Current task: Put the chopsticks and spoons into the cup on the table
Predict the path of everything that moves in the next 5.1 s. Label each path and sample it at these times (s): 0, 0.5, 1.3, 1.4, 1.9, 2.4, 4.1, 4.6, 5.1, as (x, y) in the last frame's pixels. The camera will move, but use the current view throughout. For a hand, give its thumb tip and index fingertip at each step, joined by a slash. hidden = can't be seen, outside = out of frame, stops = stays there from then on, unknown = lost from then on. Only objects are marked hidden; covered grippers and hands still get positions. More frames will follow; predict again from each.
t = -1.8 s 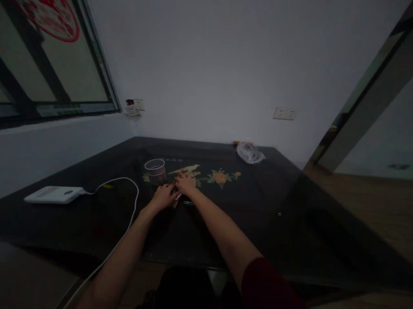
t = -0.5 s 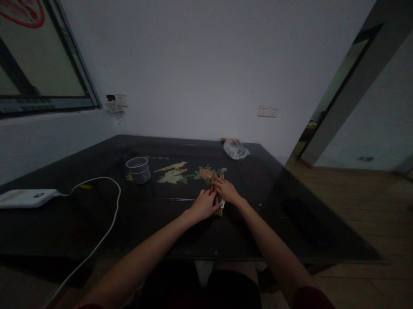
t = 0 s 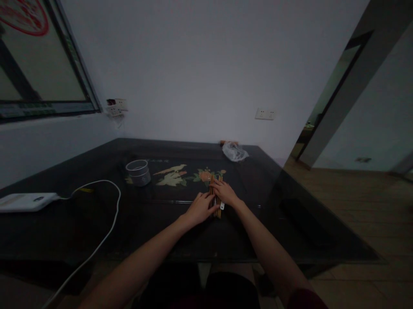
clear plastic cup: (138, 173) (138, 173) (138, 173) (138, 173) (138, 173) (138, 173) (151, 174) (186, 180) (198, 183)
white ceramic spoon: (222, 205) (223, 205) (224, 202) (224, 199) (226, 195) (222, 193) stops
left hand: (219, 206)/(217, 197) (218, 205)/(217, 196) (218, 203)/(217, 194) (218, 202)/(217, 194) (216, 201)/(216, 193) (187, 172)/(190, 166) unknown

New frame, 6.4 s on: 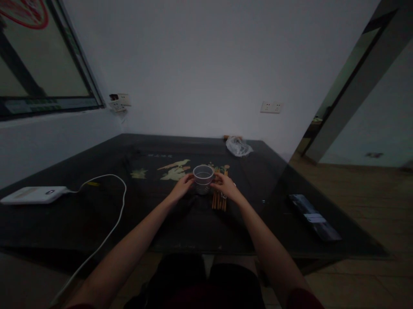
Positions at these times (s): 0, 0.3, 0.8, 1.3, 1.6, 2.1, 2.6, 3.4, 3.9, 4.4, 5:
pair of wooden chopsticks: (215, 191) (215, 191) (215, 191) (215, 191) (215, 191) (214, 188) (214, 187) (216, 170) (211, 172) (212, 177) (213, 179)
left hand: (196, 179)/(198, 176) (195, 178)/(196, 175) (184, 169)/(185, 170) (210, 201)/(206, 205) (202, 198)/(196, 203) (198, 197)/(194, 199) (198, 199)/(194, 200) (213, 197)/(214, 196) (212, 198)/(211, 200) (211, 200)/(212, 198) (196, 176)/(190, 165)
right hand: (210, 186)/(210, 174) (214, 182)/(213, 174) (221, 177)/(218, 174) (218, 180)/(217, 181) (218, 180)/(217, 181) (216, 180)/(216, 180) (215, 180)/(216, 180) (213, 173)/(216, 175) (209, 177)/(208, 169) (209, 178)/(207, 176) (209, 177)/(209, 177)

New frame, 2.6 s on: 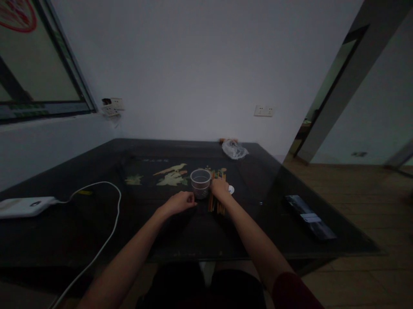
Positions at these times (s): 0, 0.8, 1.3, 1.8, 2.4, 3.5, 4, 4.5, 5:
pair of wooden chopsticks: (212, 191) (214, 174) (209, 177) (211, 181) (212, 184) (221, 155) (200, 163) stops
left hand: (196, 204)/(192, 205) (212, 202)/(212, 201) (210, 202)/(209, 205) (210, 205)/(211, 202) (194, 181)/(187, 170) (203, 195)/(199, 179) stops
right hand: (213, 184)/(214, 184) (211, 177)/(214, 179) (207, 181)/(206, 173) (207, 182)/(205, 181) (207, 182)/(207, 182) (222, 150)/(222, 153) (199, 160)/(200, 163) stops

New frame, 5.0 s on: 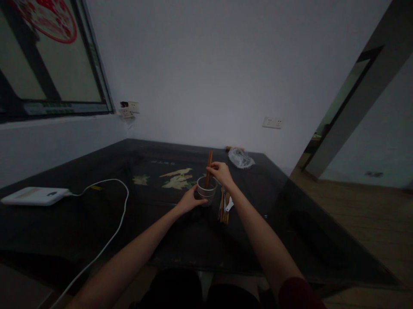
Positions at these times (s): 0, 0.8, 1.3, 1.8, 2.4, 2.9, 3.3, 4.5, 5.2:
white ceramic spoon: (230, 204) (230, 204) (230, 204) (230, 204) (230, 204) (230, 204) (238, 203) (233, 206) (239, 203)
left hand: (207, 201)/(205, 186) (208, 201)/(205, 186) (208, 201)/(205, 185) (207, 201)/(204, 185) (208, 201)/(204, 185) (206, 198)/(202, 181) (187, 181)/(184, 177) (224, 210)/(225, 205) (224, 211)/(225, 207)
right hand: (206, 168)/(208, 170) (204, 167)/(207, 169) (206, 169)/(207, 167) (206, 170)/(208, 167) (235, 185)/(234, 186) (238, 192)/(236, 195) (237, 195)/(235, 197) (229, 200)/(228, 201) (235, 200)/(233, 201)

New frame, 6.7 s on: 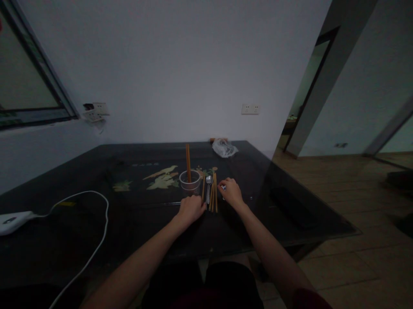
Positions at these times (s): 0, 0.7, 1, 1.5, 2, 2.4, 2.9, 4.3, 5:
pair of wooden chopsticks: (210, 192) (213, 191) (215, 187) (216, 188) (217, 188) (217, 188) (217, 183) (201, 180) (198, 182)
left hand: (204, 203)/(199, 205) (210, 202)/(207, 206) (217, 200)/(213, 201) (221, 203)/(216, 202) (218, 202)/(215, 202) (215, 199)/(212, 199) (215, 191)/(212, 198) (202, 202)/(204, 202) (194, 191)/(195, 190)
right hand: (219, 185)/(219, 188) (222, 183)/(222, 185) (226, 182)/(226, 185) (227, 183)/(226, 184) (227, 182)/(227, 184) (227, 182)/(227, 184) (225, 179)/(224, 184) (198, 193)/(200, 195) (196, 194)/(199, 198)

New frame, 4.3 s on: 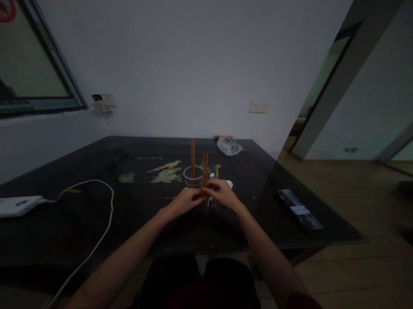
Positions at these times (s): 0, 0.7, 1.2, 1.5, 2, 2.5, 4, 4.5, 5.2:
pair of wooden chopsticks: (205, 177) (203, 179) (199, 181) (198, 180) (195, 177) (180, 137) (190, 159) stops
left hand: (206, 199)/(208, 198) (198, 187)/(199, 186) (201, 185)/(199, 185) (200, 185)/(199, 185) (197, 180)/(196, 182) (183, 137)/(181, 137) (191, 162)/(190, 164) (190, 162)/(190, 164) (197, 159)/(196, 160)
right hand: (202, 189)/(204, 191) (201, 190)/(202, 194) (199, 192)/(198, 195) (199, 193)/(199, 197) (195, 193)/(194, 194) (194, 182)/(203, 163) (190, 189)/(196, 168) stops

